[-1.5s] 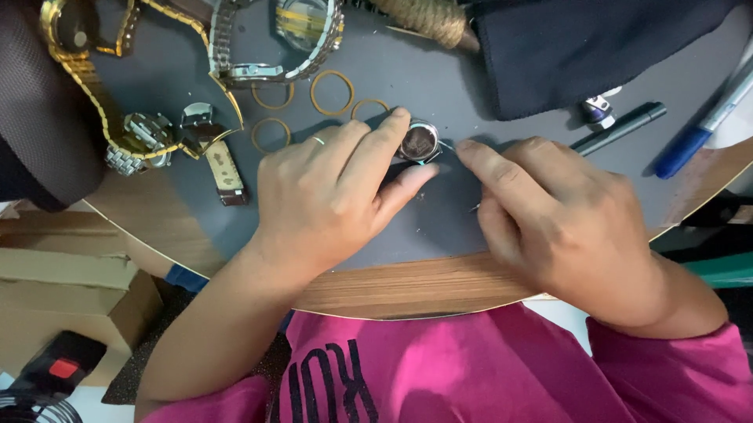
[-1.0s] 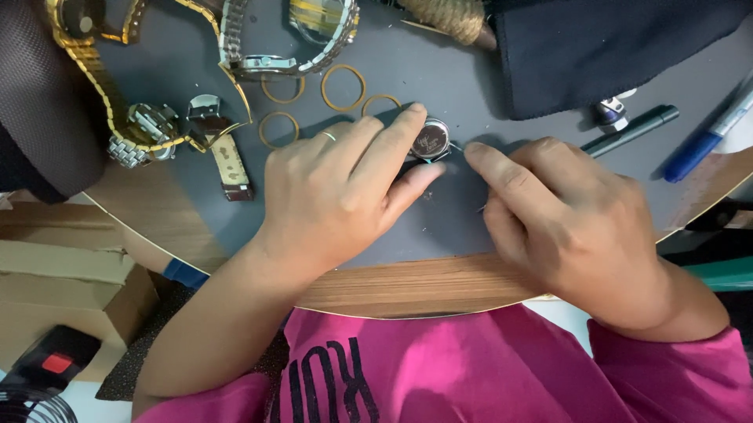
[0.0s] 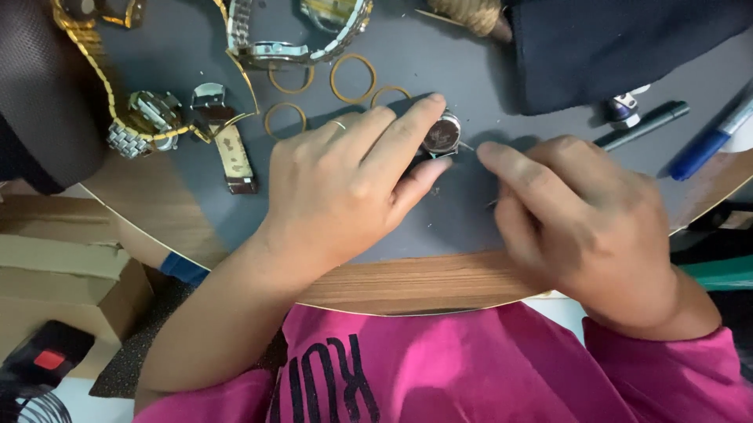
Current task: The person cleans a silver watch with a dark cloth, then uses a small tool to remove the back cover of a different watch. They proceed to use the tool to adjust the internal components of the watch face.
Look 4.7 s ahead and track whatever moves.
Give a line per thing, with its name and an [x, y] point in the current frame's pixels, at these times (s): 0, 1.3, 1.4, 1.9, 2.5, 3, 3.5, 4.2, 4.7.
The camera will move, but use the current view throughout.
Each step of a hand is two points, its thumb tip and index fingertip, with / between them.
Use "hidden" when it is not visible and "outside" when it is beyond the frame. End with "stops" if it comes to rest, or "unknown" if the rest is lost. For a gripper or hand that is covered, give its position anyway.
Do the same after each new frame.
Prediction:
small metal prying tool: [472, 149] [466, 146] [465, 144] [464, 144] [468, 146] [465, 146] [462, 144] [462, 139] [462, 138]
right hand: [521, 173]/[492, 146] [509, 175]/[479, 144] [507, 172]/[480, 143] [505, 168]/[476, 141] [510, 174]/[484, 141] [509, 173]/[480, 141] [504, 169]/[476, 139] [504, 166]/[477, 135] [501, 162]/[477, 133]

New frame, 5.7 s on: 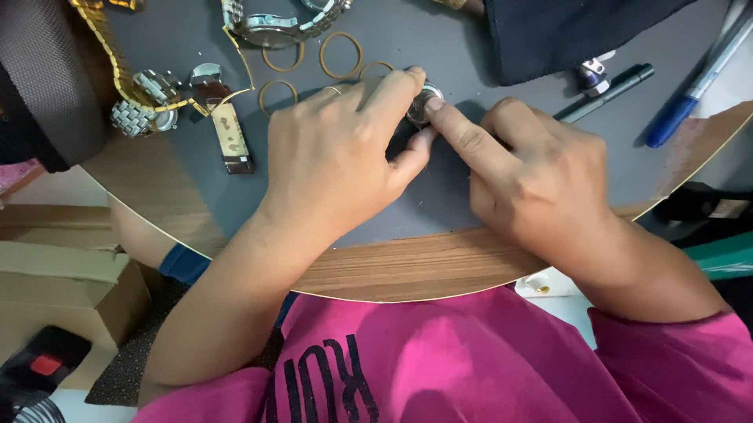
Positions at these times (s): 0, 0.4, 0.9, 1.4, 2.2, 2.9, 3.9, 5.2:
left hand: [414, 122]/[411, 72] [415, 120]/[409, 73] [415, 120]/[409, 76] [414, 120]/[408, 80] [413, 122]/[407, 73] [413, 115]/[405, 68] [430, 115]/[402, 80] [430, 112]/[406, 83]
right hand: [486, 137]/[436, 94] [485, 140]/[439, 95] [483, 140]/[437, 95] [481, 133]/[435, 97] [503, 111]/[465, 72] [521, 100]/[472, 38] [495, 130]/[473, 99] [492, 132]/[472, 92]

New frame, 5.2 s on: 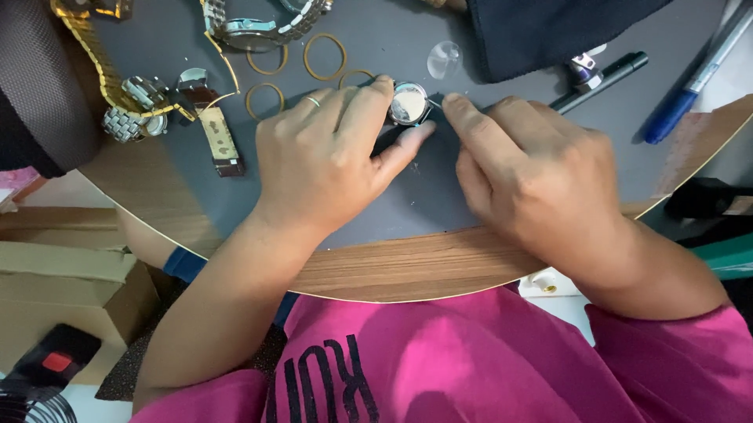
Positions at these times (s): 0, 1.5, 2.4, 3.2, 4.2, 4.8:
small silver watch case: [408, 103] [414, 100] [415, 94] [396, 147] [397, 146] [398, 138]
small metal prying tool: [438, 106] [446, 101] [445, 82] [446, 156] [437, 170] [431, 162]
left hand: [414, 111]/[386, 83] [397, 116]/[409, 48] [401, 113]/[411, 50] [376, 197]/[403, 96] [380, 193]/[402, 101] [394, 194]/[399, 89]
right hand: [479, 130]/[455, 90] [491, 118]/[462, 89] [483, 107]/[461, 70] [482, 154]/[464, 146] [474, 173]/[447, 156] [471, 165]/[446, 149]

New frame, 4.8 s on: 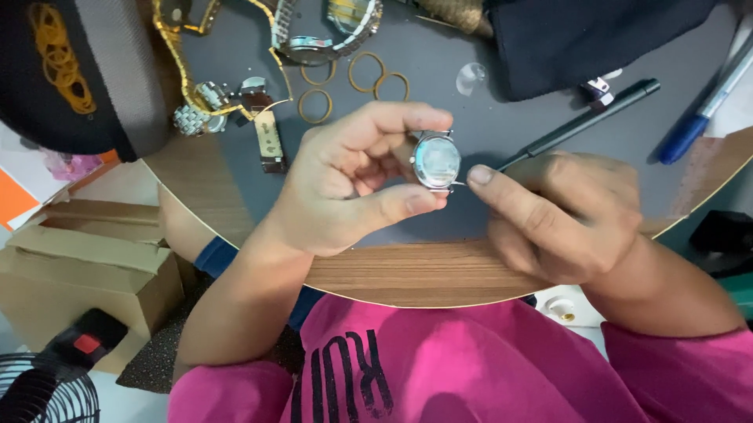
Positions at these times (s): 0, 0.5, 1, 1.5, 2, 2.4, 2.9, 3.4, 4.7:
small silver watch case: [437, 162] [429, 166] [431, 174] [439, 169] [451, 202] [453, 199] [452, 197] [448, 199] [437, 178]
small metal prying tool: [462, 183] [461, 174] [490, 185] [522, 196] [530, 199] [531, 193] [527, 191] [527, 191] [515, 183]
left hand: [430, 209]/[441, 122] [446, 203]/[422, 127] [439, 191]/[444, 160] [422, 185]/[446, 174] [443, 203]/[476, 180] [444, 203]/[477, 173] [441, 202]/[473, 169] [446, 203]/[476, 178] [449, 192]/[467, 152]
right hand: [498, 188]/[477, 173] [498, 184]/[473, 164] [495, 179]/[470, 160] [483, 200]/[504, 164] [473, 208]/[484, 189] [471, 204]/[484, 182] [471, 203]/[482, 179] [463, 207]/[487, 184] [492, 187]/[515, 152]

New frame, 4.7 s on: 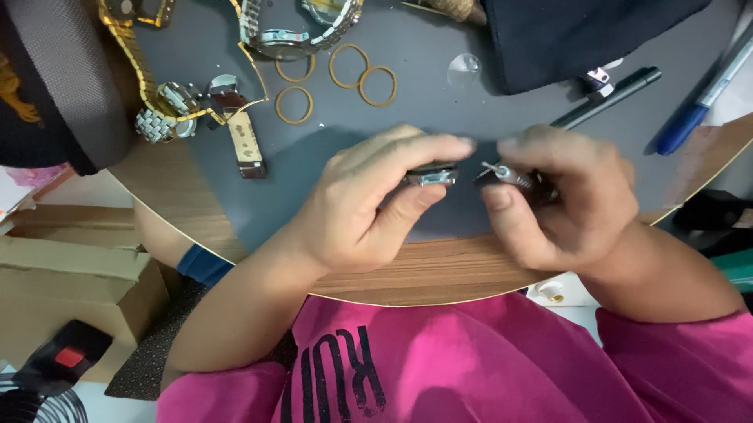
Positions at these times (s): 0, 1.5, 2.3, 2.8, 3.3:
small silver watch case: [432, 175] [423, 153] [431, 164] stops
small metal prying tool: [515, 177] [472, 175] [472, 180] stops
left hand: [445, 191]/[465, 147] [430, 167]/[440, 152] [437, 174]/[442, 164] stops
right hand: [490, 181]/[516, 143] [493, 180]/[474, 150] [502, 191]/[474, 158] [498, 189]/[462, 164] [488, 189]/[461, 169]

